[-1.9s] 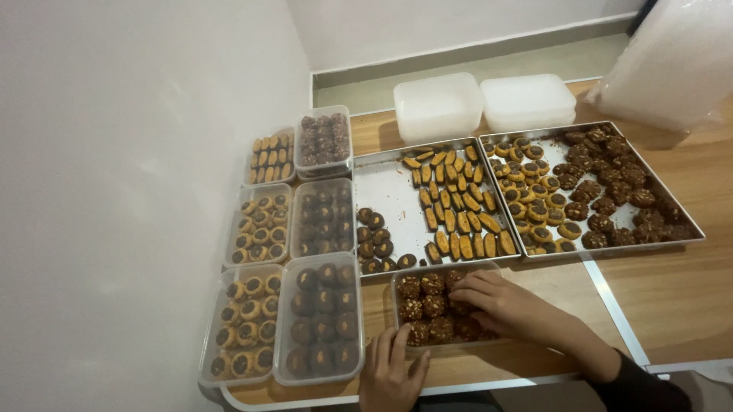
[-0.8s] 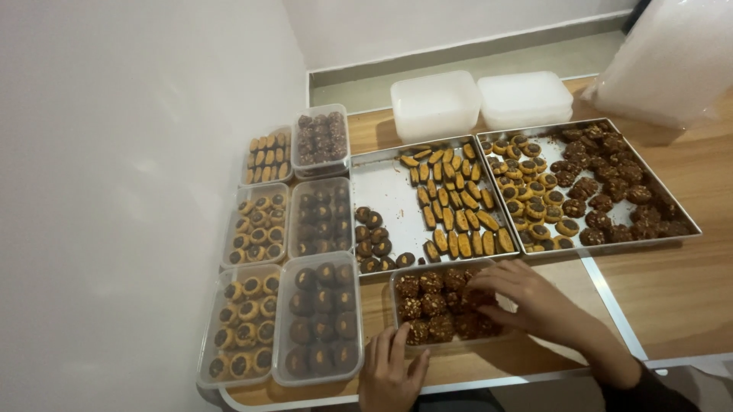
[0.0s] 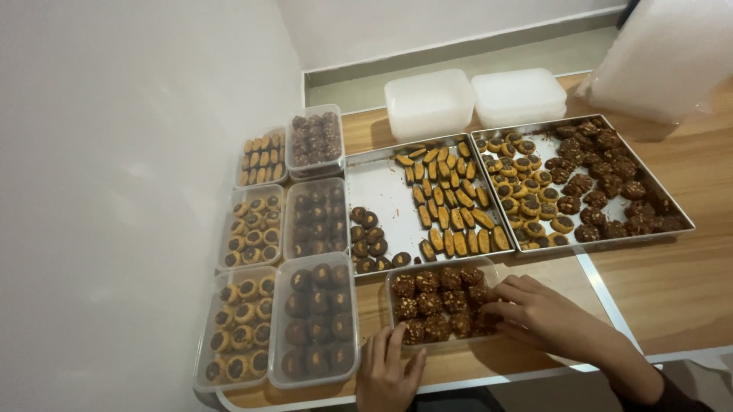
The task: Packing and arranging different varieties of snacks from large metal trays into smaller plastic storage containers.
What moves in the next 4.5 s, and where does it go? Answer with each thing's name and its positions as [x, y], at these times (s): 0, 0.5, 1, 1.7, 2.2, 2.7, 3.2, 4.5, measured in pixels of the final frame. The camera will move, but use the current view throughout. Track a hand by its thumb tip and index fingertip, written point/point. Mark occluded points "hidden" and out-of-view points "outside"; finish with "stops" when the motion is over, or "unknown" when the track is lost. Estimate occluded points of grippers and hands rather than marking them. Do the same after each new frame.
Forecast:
right hand: [497, 328]/[483, 314] [494, 320]/[486, 309] [486, 323]/[480, 298] [481, 329]/[476, 295] [485, 331]/[474, 298] [489, 325]/[480, 311] [487, 323]/[483, 313] [619, 211]/[618, 203]

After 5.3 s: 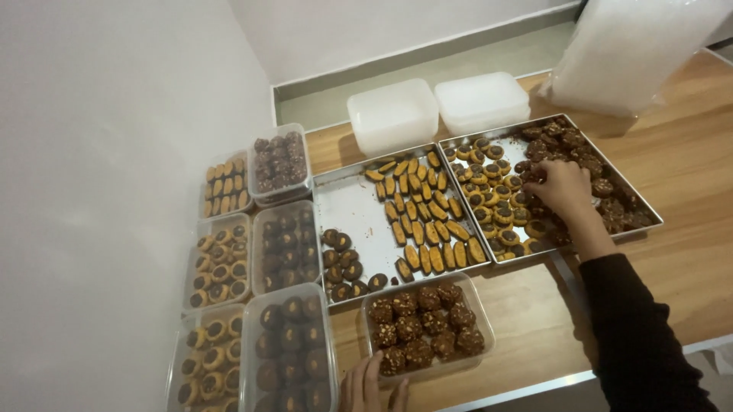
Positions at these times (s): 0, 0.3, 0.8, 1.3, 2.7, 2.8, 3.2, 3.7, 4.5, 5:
chocolate nut cookie: [531, 176] [530, 176] [533, 175] [536, 175] [433, 324] stops
right hand: [522, 187]/[533, 174] [521, 187]/[534, 174] [524, 186]/[532, 174] [531, 186]/[538, 176] [448, 334]/[437, 319] [447, 335]/[436, 320] [447, 335]/[437, 319] [439, 338]/[428, 316] [438, 336]/[432, 320] [437, 331]/[430, 319]

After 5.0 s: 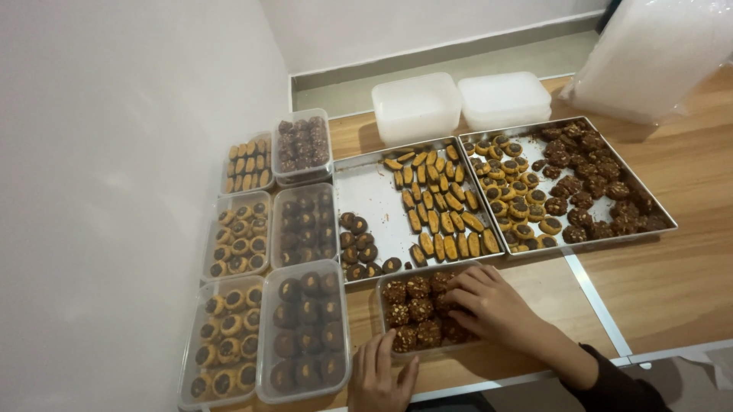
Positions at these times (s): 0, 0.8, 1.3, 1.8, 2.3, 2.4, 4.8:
right hand: [450, 312]/[445, 300] [449, 315]/[446, 299] [532, 225]/[529, 212] [609, 176]/[609, 173] [591, 191]/[603, 181] [588, 191]/[602, 183] [535, 141]/[541, 145]

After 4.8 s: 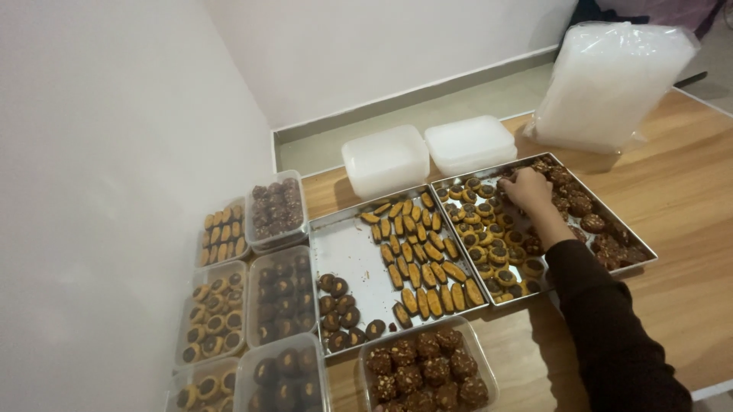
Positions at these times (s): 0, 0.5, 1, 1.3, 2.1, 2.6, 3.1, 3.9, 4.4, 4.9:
right hand: [500, 182]/[507, 184] [549, 189]/[554, 183] [562, 220]/[547, 203] [584, 221]/[579, 202] [568, 199]/[558, 191] [543, 197]/[549, 196] [559, 207]/[552, 201] [540, 225]/[537, 219] [552, 217]/[538, 211] [587, 207]/[587, 200]

